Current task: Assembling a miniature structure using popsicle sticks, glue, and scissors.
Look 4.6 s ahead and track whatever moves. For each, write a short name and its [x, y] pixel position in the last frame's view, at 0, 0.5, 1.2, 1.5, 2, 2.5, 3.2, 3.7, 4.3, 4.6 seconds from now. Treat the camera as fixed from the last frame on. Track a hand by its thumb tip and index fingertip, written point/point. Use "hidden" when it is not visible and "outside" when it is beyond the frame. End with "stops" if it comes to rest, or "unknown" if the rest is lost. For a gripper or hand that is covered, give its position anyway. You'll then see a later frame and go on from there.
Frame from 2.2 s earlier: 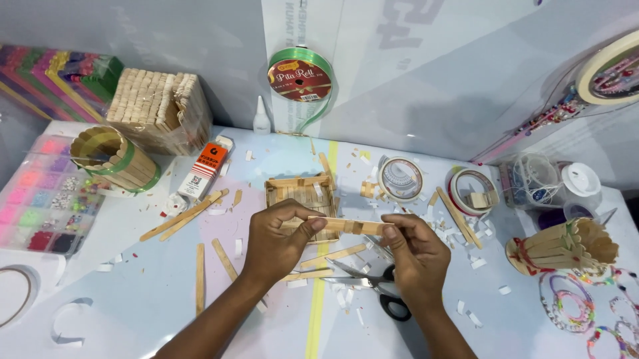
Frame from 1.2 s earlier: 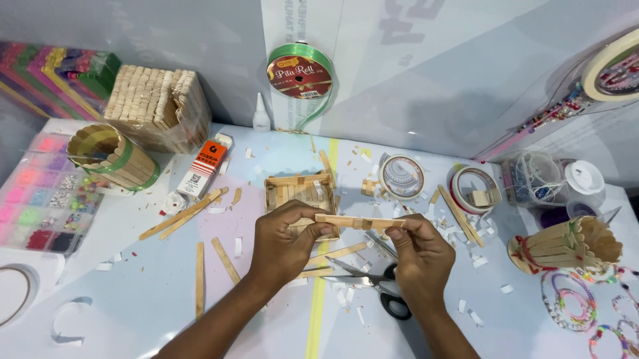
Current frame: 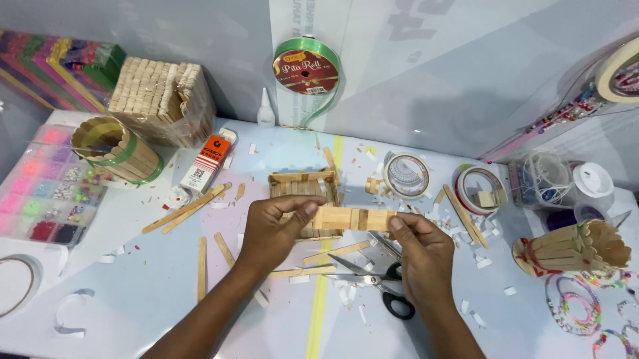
narrow popsicle stick panel: [355, 218] [355, 216] [354, 216] [354, 222] [354, 220] [348, 223] [349, 228] [325, 205] [292, 177] [292, 178]
left hand: [316, 204]/[323, 199] [320, 210]/[318, 201] [318, 210]/[320, 200] [326, 214]/[323, 216] [320, 211]/[323, 205] [299, 208]/[317, 215] [318, 215]/[320, 223] [281, 195]/[290, 180] [254, 175]/[266, 158] [258, 181]/[270, 164]
right hand: [395, 222]/[391, 215] [393, 223]/[390, 216] [390, 224]/[386, 215] [387, 227]/[385, 225] [387, 230]/[387, 228] [373, 233]/[379, 224] [373, 235]/[378, 227] [359, 213]/[357, 210] [317, 179]/[312, 180] [315, 179]/[312, 179]

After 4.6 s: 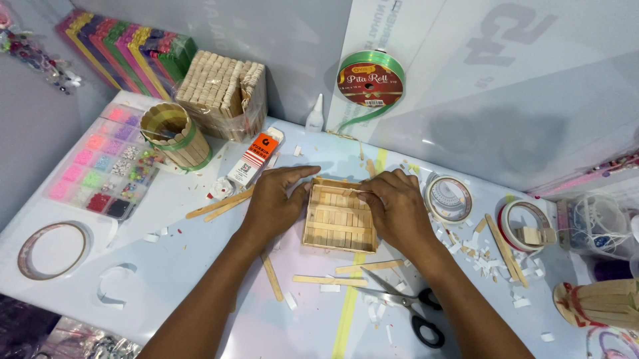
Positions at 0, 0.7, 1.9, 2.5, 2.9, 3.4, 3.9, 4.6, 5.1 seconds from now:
narrow popsicle stick panel: [339, 186] [340, 186] [346, 191] [344, 192] [344, 193] [344, 194] [343, 196] [341, 200] [344, 201]
left hand: [305, 185]/[320, 170] [307, 184]/[322, 173] [320, 192]/[321, 186] [319, 195]/[322, 184] [318, 196]/[321, 183] [318, 196]/[323, 182] [315, 184]/[319, 177] [319, 190]/[315, 170] [312, 182]/[303, 176]
right hand: [362, 191]/[358, 191] [360, 194]/[357, 194] [382, 195]/[371, 193] [381, 195]/[371, 193] [382, 194]/[371, 191] [380, 196]/[370, 192] [371, 196]/[365, 195] [368, 199]/[365, 202] [378, 207]/[388, 193]

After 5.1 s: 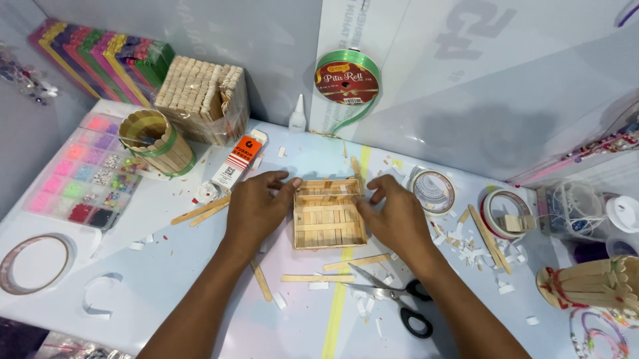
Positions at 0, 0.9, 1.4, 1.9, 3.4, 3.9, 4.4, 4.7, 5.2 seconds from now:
popsicle stick box: [329, 213] [328, 181] [331, 184] [330, 182] [342, 182] [346, 182] [357, 201] [358, 204] [351, 201]
narrow popsicle stick panel: [327, 198] [327, 164] [331, 168] [330, 167] [341, 170] [346, 170] hidden hidden hidden
left hand: [295, 181]/[286, 176] [300, 178]/[296, 162] [303, 182]/[300, 165] [299, 179]/[295, 162] [316, 205]/[310, 160] [311, 201]/[302, 160] [310, 192]/[319, 176] [311, 192]/[320, 176] [306, 190]/[314, 170]
right hand: [361, 203]/[371, 188] [368, 196]/[382, 174] [334, 214]/[333, 217] [334, 213]/[334, 216] [376, 201]/[379, 177] [377, 203]/[381, 174] [388, 201]/[397, 192] [385, 205]/[397, 192] [396, 205]/[398, 185]

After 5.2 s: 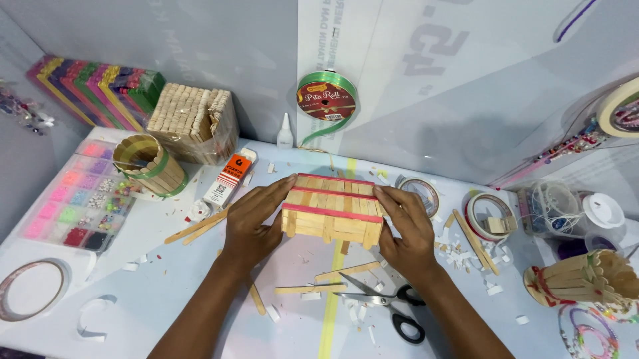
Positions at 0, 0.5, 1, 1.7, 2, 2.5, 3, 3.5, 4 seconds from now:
popsicle stick box: [333, 209] [345, 214] [344, 203] [293, 165] [312, 187] [323, 209] [327, 213] [328, 214] [334, 219]
narrow popsicle stick panel: hidden hidden hidden [289, 152] [312, 175] [325, 196] [324, 200] [325, 202] [333, 205]
short cut popsicle stick: hidden hidden [349, 228] [351, 225] [359, 216] [373, 201] [344, 195] [340, 208] [346, 211]
left hand: [291, 201]/[297, 181] [299, 205]/[304, 192] [302, 208]/[295, 184] [255, 181]/[251, 169] [278, 195]/[272, 181] [297, 222]/[285, 204] [292, 225]/[291, 197] [315, 254]/[321, 246] [336, 246]/[341, 236]
right hand: [377, 212]/[377, 192] [364, 220]/[382, 197] [371, 208]/[379, 183] [362, 222]/[347, 219] [365, 232]/[363, 233] [389, 207]/[382, 205] [348, 212]/[348, 207] [345, 223]/[347, 222] [351, 226]/[356, 227]

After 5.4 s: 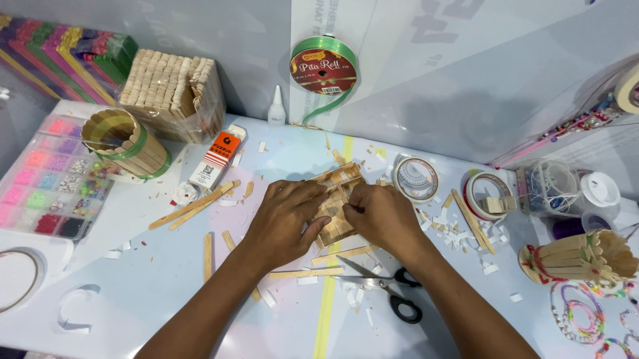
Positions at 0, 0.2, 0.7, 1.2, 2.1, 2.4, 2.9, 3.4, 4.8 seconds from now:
popsicle stick box: [335, 204] [335, 204] [336, 204] [336, 205] [326, 208] [317, 216] [322, 222] [324, 225] [318, 221]
narrow popsicle stick panel: [337, 184] [337, 184] [338, 185] [338, 185] [318, 188] [316, 194] [322, 203] hidden [306, 202]
short cut popsicle stick: [345, 195] [345, 195] [345, 195] [345, 195] [362, 215] [369, 221] stops
small wooden stick piece: hidden hidden hidden hidden [382, 189] [383, 188] [381, 193] [333, 199] [314, 189]
left hand: [326, 218]/[328, 197] [326, 218]/[328, 196] [327, 219]/[327, 197] [326, 219]/[328, 197] [297, 199]/[305, 186] [292, 199]/[303, 190] [301, 203]/[313, 188] [327, 208]/[328, 177] [305, 211]/[300, 178]
right hand: [351, 210]/[353, 209] [350, 212]/[354, 209] [351, 212]/[354, 211] [350, 212]/[354, 212] [394, 195]/[387, 197] [393, 194]/[388, 184] [390, 193]/[387, 186] [339, 196]/[333, 184] [325, 185]/[330, 192]

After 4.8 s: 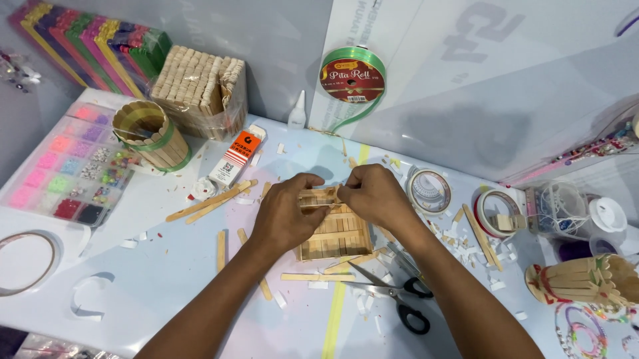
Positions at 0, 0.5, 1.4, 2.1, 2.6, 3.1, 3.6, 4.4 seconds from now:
left hand: [324, 214]/[320, 181] [324, 210]/[326, 192] [329, 191]/[329, 190] [324, 208]/[317, 178] [312, 197]/[313, 193] [311, 196]/[313, 194] [312, 197]/[314, 195] [329, 209]/[317, 193]
right hand: [345, 190]/[348, 197] [342, 188]/[349, 195] [337, 191]/[334, 191] [341, 183]/[341, 179] [339, 185]/[340, 183] stops

